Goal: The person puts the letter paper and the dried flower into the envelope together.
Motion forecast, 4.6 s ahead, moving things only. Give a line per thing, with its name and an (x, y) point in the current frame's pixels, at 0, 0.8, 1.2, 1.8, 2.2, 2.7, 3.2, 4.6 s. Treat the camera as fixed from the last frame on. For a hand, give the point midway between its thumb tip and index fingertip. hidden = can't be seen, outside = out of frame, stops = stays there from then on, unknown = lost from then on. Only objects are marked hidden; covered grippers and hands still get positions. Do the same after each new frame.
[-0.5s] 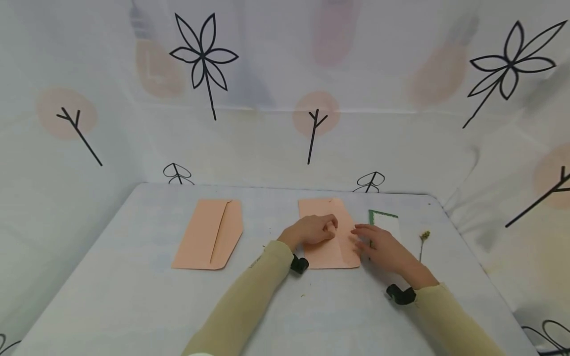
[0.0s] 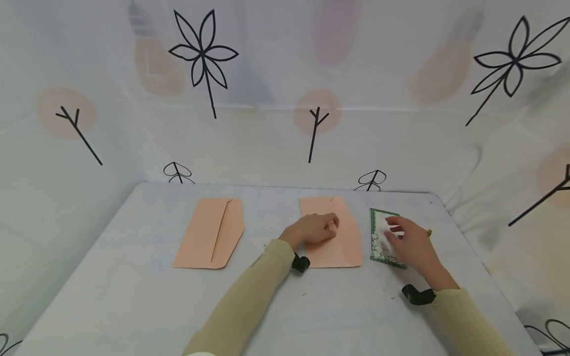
white letter paper with green border: (386, 237) (386, 237) (387, 238) (387, 238) (387, 236) (387, 236) (385, 236) (381, 220)
right hand: (395, 227) (402, 235) (401, 236) (401, 237) (401, 237) (404, 237) (405, 235) (406, 219)

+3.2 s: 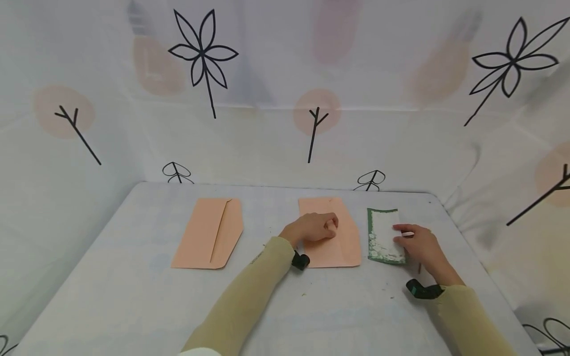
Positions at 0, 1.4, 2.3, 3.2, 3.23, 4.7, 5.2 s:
white letter paper with green border: (385, 235) (380, 219) (360, 218) (352, 228) (352, 228) (346, 229) (346, 228)
right hand: (404, 235) (405, 218) (383, 217) (369, 226) (369, 226) (358, 229) (363, 226)

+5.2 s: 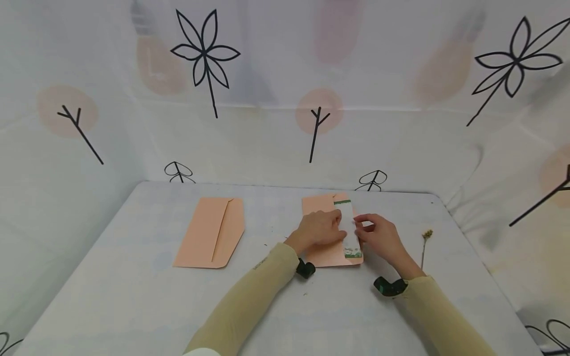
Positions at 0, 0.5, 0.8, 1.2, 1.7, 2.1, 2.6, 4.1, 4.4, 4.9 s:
dried yellow flower with stem: (424, 248) (424, 248) (424, 248) (424, 248) (424, 248) (424, 248) (424, 248) (424, 254) (422, 252) (405, 246)
right hand: (365, 226) (361, 227) (359, 227) (356, 228) (355, 229) (355, 230) (367, 231) (430, 247) (432, 250) (424, 251)

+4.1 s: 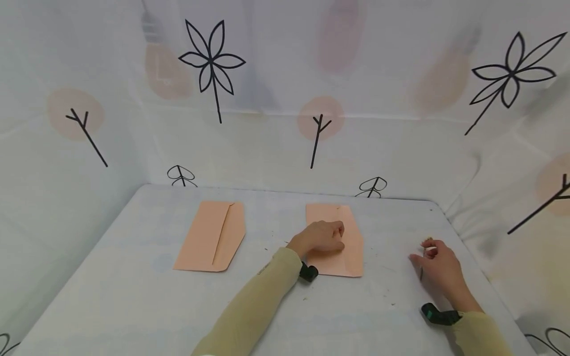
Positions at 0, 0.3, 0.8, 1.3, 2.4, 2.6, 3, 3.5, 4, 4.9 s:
dried yellow flower with stem: (423, 257) (422, 256) (404, 249) (403, 249) (394, 252) (394, 252) (394, 251) (399, 246) (398, 240) (365, 233)
right hand: (429, 253) (432, 257) (424, 257) (421, 261) (415, 265) (413, 266) (413, 264) (415, 257) (409, 253) (371, 244)

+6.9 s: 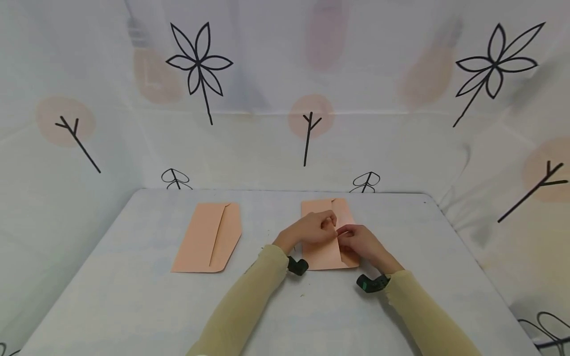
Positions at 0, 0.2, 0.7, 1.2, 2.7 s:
right hand: (346, 238) (345, 239) (344, 240) (345, 236) (354, 229)

